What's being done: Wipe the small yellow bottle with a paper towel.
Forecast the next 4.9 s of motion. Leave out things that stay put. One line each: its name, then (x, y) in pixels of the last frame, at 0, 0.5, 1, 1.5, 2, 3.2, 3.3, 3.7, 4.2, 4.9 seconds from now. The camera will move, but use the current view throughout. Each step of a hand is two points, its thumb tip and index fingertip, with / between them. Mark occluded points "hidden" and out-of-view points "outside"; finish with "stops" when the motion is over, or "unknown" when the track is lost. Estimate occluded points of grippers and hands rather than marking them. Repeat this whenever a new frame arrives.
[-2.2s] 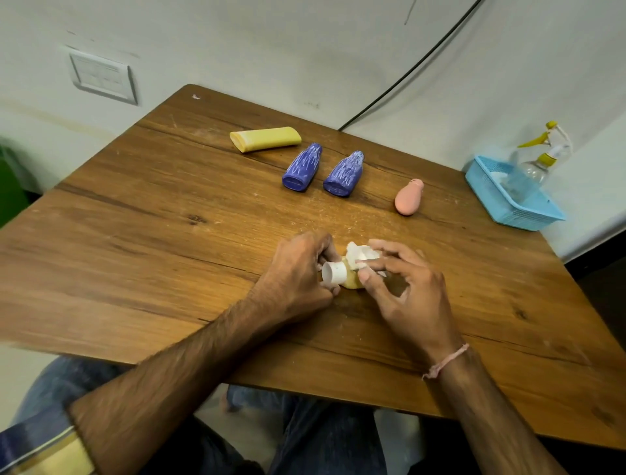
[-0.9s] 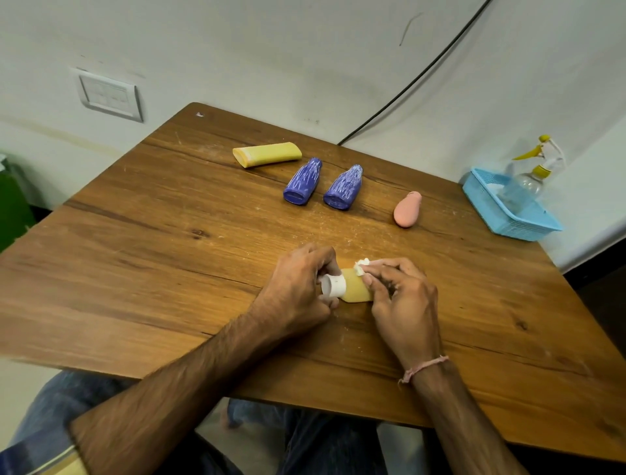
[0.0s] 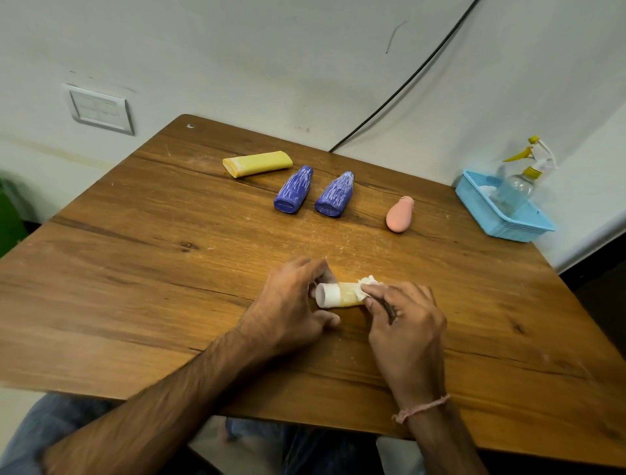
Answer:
small yellow bottle with white cap: (347, 295) (350, 289) (352, 290) (356, 292) (354, 291) (356, 300) (353, 308) (355, 309) (353, 312) (357, 288)
white paper towel: (368, 287) (371, 285) (378, 291) (350, 299) (351, 299) (367, 280) (349, 286) (350, 281) (347, 291) (335, 295)
left hand: (338, 316)/(334, 284) (345, 293)/(336, 285) (344, 294)/(336, 284) (344, 303)/(336, 285) (347, 310)/(338, 285) (345, 323)/(338, 294) (343, 325)/(337, 299) (342, 330)/(342, 302) (339, 331)/(343, 299) (339, 314)/(328, 272)
right hand: (367, 300)/(365, 283) (366, 293)/(369, 276) (384, 293)/(383, 276) (362, 315)/(353, 301) (366, 314)/(355, 302) (378, 296)/(365, 286) (367, 305)/(354, 296) (366, 299)/(353, 290) (355, 296)/(343, 293) (344, 316)/(339, 298)

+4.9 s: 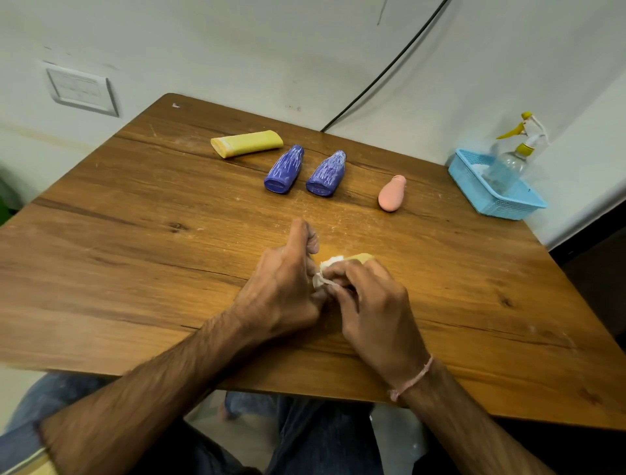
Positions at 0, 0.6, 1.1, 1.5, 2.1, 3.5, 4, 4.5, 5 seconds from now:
small yellow bottle with white cap: (347, 263) (350, 268) (329, 251) (318, 250) (330, 258) (346, 247) (340, 252) (337, 259) (342, 256)
white paper towel: (326, 271) (333, 272) (374, 257) (320, 242) (323, 250) (325, 250) (385, 230) (338, 237) (360, 259)
left hand: (330, 291)/(317, 249) (326, 283)/(317, 249) (310, 243)/(308, 247) (339, 273)/(309, 244) (334, 268)/(319, 241) (329, 272)/(316, 243) (323, 235)/(317, 249) (334, 253)/(320, 257) (343, 266)/(325, 256)
right hand: (335, 292)/(329, 274) (341, 295)/(338, 282) (378, 260)/(382, 246) (334, 253)/(327, 238) (338, 259)/(325, 247) (338, 264)/(328, 243) (387, 236)/(383, 221) (353, 253)/(337, 234) (374, 254)/(367, 238)

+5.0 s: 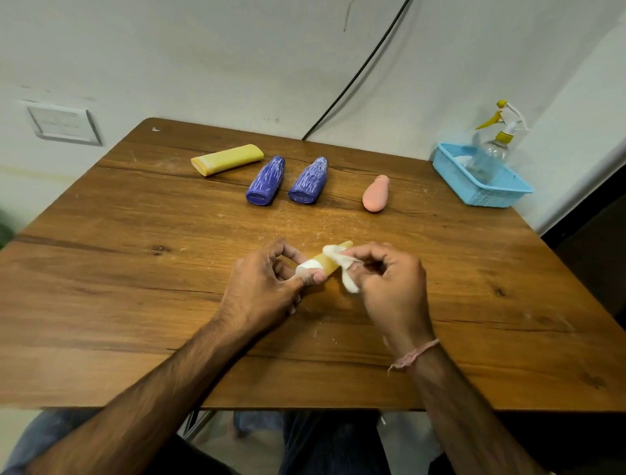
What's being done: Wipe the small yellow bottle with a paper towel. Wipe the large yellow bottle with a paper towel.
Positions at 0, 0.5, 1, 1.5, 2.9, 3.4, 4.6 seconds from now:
small yellow bottle with white cap: (325, 262) (322, 265) (326, 263) (373, 217) (367, 217) stops
white paper towel: (343, 263) (320, 258) (375, 233) (405, 225) (356, 251) (317, 269) (278, 319)
large yellow bottle: (228, 160) (228, 160) (228, 160) (228, 160) (187, 245) (286, 306) (328, 312)
left hand: (326, 273)/(307, 264) (332, 288)/(309, 269) (329, 281)/(307, 266) (384, 241)/(369, 212) (159, 284)/(134, 254) (265, 338)/(245, 295) (293, 336)/(268, 306)
right hand: (357, 258)/(348, 242) (333, 275)/(313, 267) (385, 235)/(383, 219) (420, 224)/(415, 217) (356, 257)/(354, 235) (333, 275)/(320, 262) (299, 333)/(275, 320)

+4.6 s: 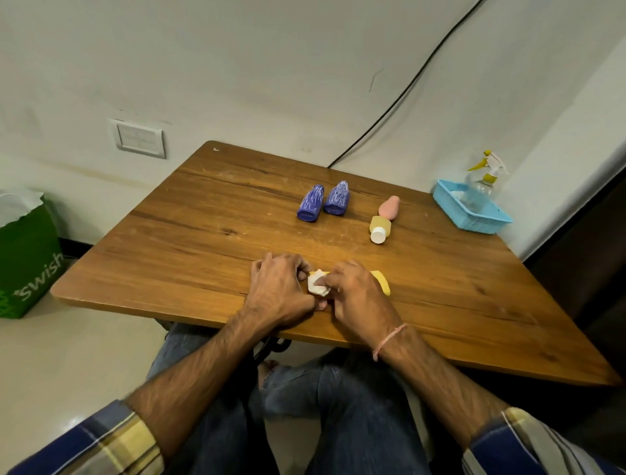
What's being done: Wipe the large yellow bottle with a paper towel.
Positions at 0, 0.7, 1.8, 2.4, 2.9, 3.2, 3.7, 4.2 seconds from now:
white paper towel: (318, 283) (362, 274) (364, 268) (346, 268) (381, 267) (331, 285) (347, 275) (363, 277)
large yellow bottle: (352, 283) (343, 283) (341, 277) (346, 283) (357, 280) stops
left hand: (328, 294)/(310, 274) (329, 300)/(312, 271) (339, 276)/(318, 278) (336, 275)/(324, 264) (347, 296)/(332, 270) stops
right hand: (332, 293)/(315, 284) (388, 290)/(363, 276) (383, 281)/(369, 257) (367, 278)/(352, 258) (407, 284)/(386, 261) (369, 299)/(346, 274) (380, 289)/(352, 266) (395, 299)/(371, 269)

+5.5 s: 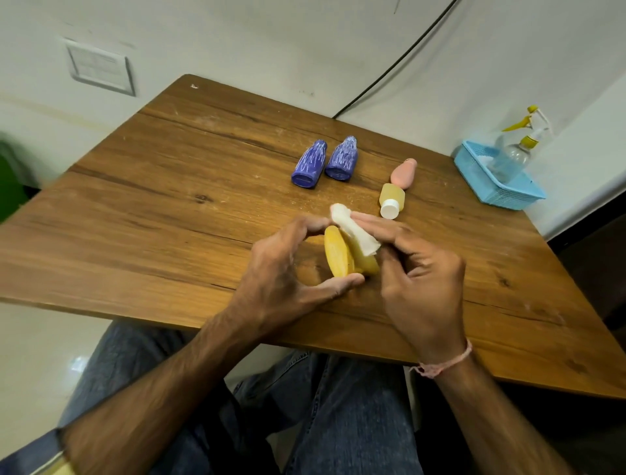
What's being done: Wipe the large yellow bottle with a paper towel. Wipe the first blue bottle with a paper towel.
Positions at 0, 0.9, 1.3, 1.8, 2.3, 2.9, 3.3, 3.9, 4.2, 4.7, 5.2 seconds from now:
white paper towel: (354, 230) (336, 265) (343, 240) (382, 242) (355, 220) (358, 217) (362, 215) (365, 216) (368, 212) (373, 221) (399, 248)
large yellow bottle: (350, 254) (333, 244) (347, 256) (310, 194) (264, 123) stops
blue bottle with white streaks: (309, 166) (309, 166) (309, 166) (309, 166) (309, 166) (309, 166) (309, 166) (311, 162) (293, 195) (301, 252) (333, 261)
left hand: (355, 276)/(328, 223) (350, 275)/(323, 232) (353, 276)/(322, 232) (316, 201)/(285, 171) (289, 90)/(259, 81) (291, 121)/(258, 98) (300, 138)/(268, 111) (319, 180)/(288, 170) (292, 216)/(270, 199) (260, 227)/(281, 195) (292, 256)/(298, 233)
right hand: (384, 250)/(361, 222) (375, 256)/(341, 257) (369, 252)/(345, 233) (398, 252)/(387, 232) (363, 226)/(361, 207) (367, 221)/(362, 205) (369, 219)/(365, 205) (370, 218)/(369, 204) (361, 215)/(366, 209) (367, 224)/(372, 216) (394, 253)/(398, 246)

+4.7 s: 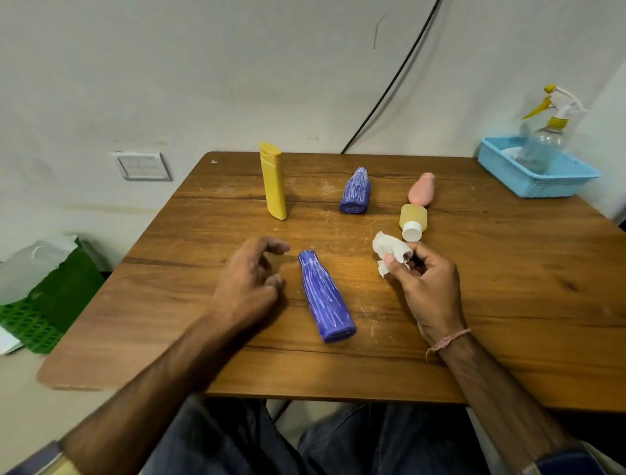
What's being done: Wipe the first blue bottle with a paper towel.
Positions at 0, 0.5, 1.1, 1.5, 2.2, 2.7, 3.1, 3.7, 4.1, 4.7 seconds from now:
white paper towel: (391, 252) (422, 276) (359, 315) (355, 316) (336, 325) (351, 325) (353, 322) (380, 312) stops
blue bottle with white streaks: (326, 297) (359, 300) (373, 314) (373, 315) (374, 311) stops
left hand: (282, 280)/(295, 247) (316, 302)/(318, 279) (345, 344)/(335, 312) (341, 347)/(328, 313) (335, 342)/(309, 288) (344, 342)/(329, 311) (344, 337)/(329, 310) (349, 338)/(335, 307) (347, 339)/(337, 308) (351, 329)/(340, 308)
right hand: (386, 255)/(389, 247) (418, 282)/(421, 274) (388, 325)/(362, 301) (381, 326)/(356, 297) (360, 337)/(337, 305) (380, 339)/(354, 305) (382, 337)/(354, 305) (407, 331)/(385, 295) (408, 334)/(389, 296) (413, 331)/(388, 294)

